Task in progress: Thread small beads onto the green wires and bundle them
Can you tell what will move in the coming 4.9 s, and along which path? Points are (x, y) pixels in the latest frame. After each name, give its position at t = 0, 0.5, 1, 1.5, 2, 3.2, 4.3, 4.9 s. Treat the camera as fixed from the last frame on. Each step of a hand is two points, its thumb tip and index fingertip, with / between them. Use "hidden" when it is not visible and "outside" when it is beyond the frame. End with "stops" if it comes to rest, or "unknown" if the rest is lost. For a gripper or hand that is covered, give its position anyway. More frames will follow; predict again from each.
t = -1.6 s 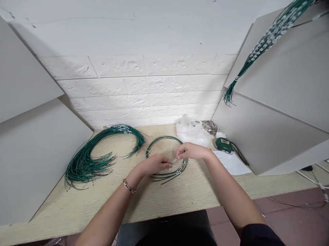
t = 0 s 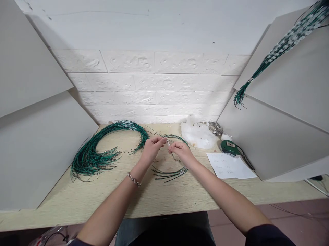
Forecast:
single green wire with white beads: (169, 143) (167, 144) (167, 145) (166, 146) (164, 147) (175, 162) stops
left hand: (166, 139)/(166, 145) (166, 139)/(164, 146) (167, 140)/(164, 145) (164, 138)/(164, 137) (152, 131)/(153, 130) (166, 136)/(165, 138) (165, 137)/(166, 139) (168, 140)/(170, 141)

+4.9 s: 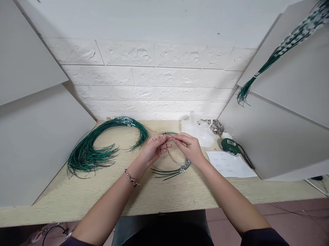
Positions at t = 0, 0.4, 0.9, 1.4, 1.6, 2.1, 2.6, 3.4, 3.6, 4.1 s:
single green wire with white beads: (174, 161) (175, 162) (174, 162) (173, 168) (173, 168) (172, 169) (172, 170) (171, 171) (171, 171) (169, 172)
left hand: (167, 138)/(170, 139) (168, 138)/(170, 138) (168, 138)/(170, 139) (177, 145)/(177, 147) (176, 144)/(177, 147) (176, 144)/(174, 150) (175, 144)/(173, 150) (176, 146)/(173, 152) (175, 145)/(174, 152) (174, 147)/(169, 154)
right hand: (175, 141)/(170, 137) (174, 139)/(172, 138) (174, 140)/(172, 139) (175, 140)/(174, 141) (175, 140)/(174, 141) (175, 142)/(174, 143) (173, 142)/(173, 143) (173, 144)/(171, 146) (173, 143)/(172, 145) (174, 145)/(174, 144)

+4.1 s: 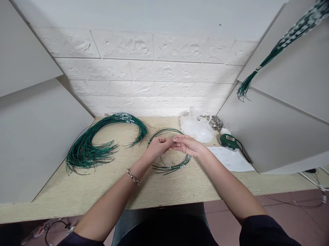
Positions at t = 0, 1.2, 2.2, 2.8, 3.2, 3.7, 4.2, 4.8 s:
single green wire with white beads: (169, 167) (168, 167) (168, 167) (168, 168) (170, 168) (170, 162) (165, 150) (173, 140)
left hand: (174, 142)/(169, 149) (175, 144)/(170, 150) (176, 147)/(171, 154) (176, 149)/(171, 155) (176, 145)/(175, 151) (171, 135)/(171, 138) (165, 130)/(163, 133) (164, 131)/(164, 134)
right hand: (174, 140)/(173, 140) (174, 142)/(174, 142) (174, 146)/(175, 147) (173, 148)/(174, 149) (173, 143)/(173, 145) (175, 131)/(174, 137) (159, 146)/(162, 148) (169, 138)/(169, 140)

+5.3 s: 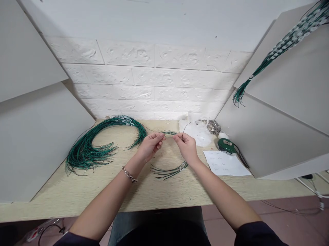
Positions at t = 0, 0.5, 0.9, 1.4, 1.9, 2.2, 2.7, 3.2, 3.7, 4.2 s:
single green wire with white beads: (175, 138) (175, 138) (175, 140) (174, 141) (176, 139) (181, 142) (181, 148) (178, 152) stops
left hand: (165, 135)/(164, 138) (165, 136)/(166, 137) (165, 137)/(167, 137) (167, 138)/(169, 138) (165, 137)/(166, 138) (165, 137)/(165, 138) (164, 137)/(164, 138) (167, 140)/(168, 140) (170, 142)/(171, 142) (170, 140)/(172, 141)
right hand: (173, 136)/(173, 139) (174, 137)/(173, 137) (173, 139)/(172, 140) (172, 140)/(171, 141) (178, 136)/(173, 135) (184, 130)/(180, 125) (185, 128)/(181, 128) (172, 139)/(173, 144) (171, 143)/(172, 147) (173, 140)/(172, 145)

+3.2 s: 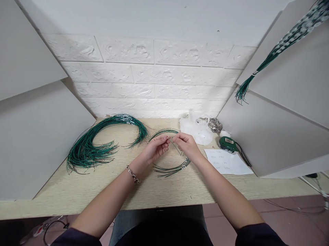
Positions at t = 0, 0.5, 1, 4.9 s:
single green wire with white beads: (178, 150) (178, 152) (178, 153) (172, 145)
left hand: (167, 139)/(169, 138) (170, 140)/(171, 141) (171, 139)/(172, 140) (163, 133)/(162, 136)

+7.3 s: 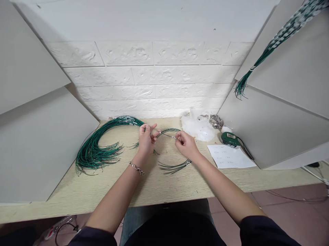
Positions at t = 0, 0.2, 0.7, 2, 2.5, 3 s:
left hand: (150, 123)/(149, 127) (150, 123)/(150, 127) (149, 124)/(148, 127) (159, 127)/(158, 125) (158, 127)/(158, 125) (158, 127)/(160, 131)
right hand: (178, 142)/(176, 139) (177, 139)/(177, 136) (174, 140)/(174, 141) (176, 138)/(174, 139) (177, 139)/(168, 136) (172, 142)/(168, 140)

